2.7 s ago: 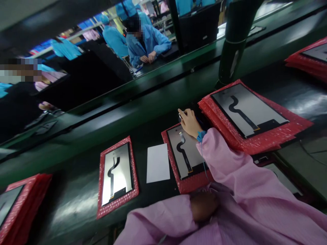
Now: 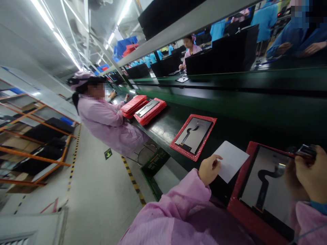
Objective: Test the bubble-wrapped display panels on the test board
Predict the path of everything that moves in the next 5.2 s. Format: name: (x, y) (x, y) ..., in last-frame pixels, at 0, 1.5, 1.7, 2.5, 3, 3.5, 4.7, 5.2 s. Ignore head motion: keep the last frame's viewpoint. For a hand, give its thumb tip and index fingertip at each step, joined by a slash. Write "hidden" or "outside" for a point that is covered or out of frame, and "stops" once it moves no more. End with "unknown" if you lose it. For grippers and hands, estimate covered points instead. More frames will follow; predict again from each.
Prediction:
right hand: (294, 156)/(310, 144) (293, 156)/(310, 144) (293, 156)/(312, 145) (308, 158)/(311, 150) (312, 158)/(311, 156) stops

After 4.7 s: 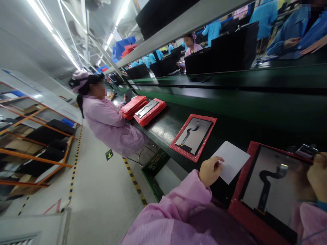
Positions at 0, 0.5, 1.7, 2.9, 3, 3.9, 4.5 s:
right hand: (314, 156)/(312, 153) (314, 157)/(312, 154) (312, 159)/(311, 154) (291, 154)/(307, 140) (291, 154)/(309, 140) (292, 156)/(311, 147) (292, 155)/(309, 146)

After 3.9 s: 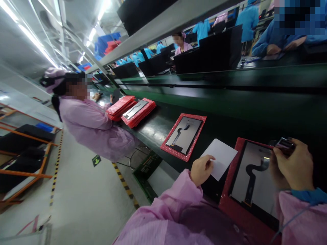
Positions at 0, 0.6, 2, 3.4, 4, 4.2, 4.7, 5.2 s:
right hand: (273, 149)/(288, 139) (273, 148)/(287, 139) (275, 149)/(285, 139) (289, 150)/(290, 146) stops

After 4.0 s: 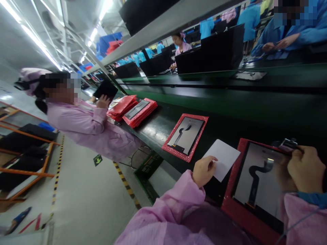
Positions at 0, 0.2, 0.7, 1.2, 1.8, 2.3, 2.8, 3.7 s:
small black test board connector: (288, 146) (288, 146) (287, 145) (288, 145) (287, 145) (287, 145) (287, 145) (281, 145)
left hand: (213, 164)/(217, 162) (213, 164)/(217, 162) (213, 165)/(217, 162) (213, 165)/(217, 162) (213, 164)/(218, 162) (213, 165)/(217, 162) (213, 165)/(217, 162) (234, 138)/(235, 132)
right hand: (294, 151)/(293, 147) (293, 151)/(292, 147) (293, 151)/(292, 147) (293, 151)/(293, 148) (293, 151)/(291, 147) (293, 151)/(293, 147) (293, 151)/(289, 147) (291, 151)/(282, 147)

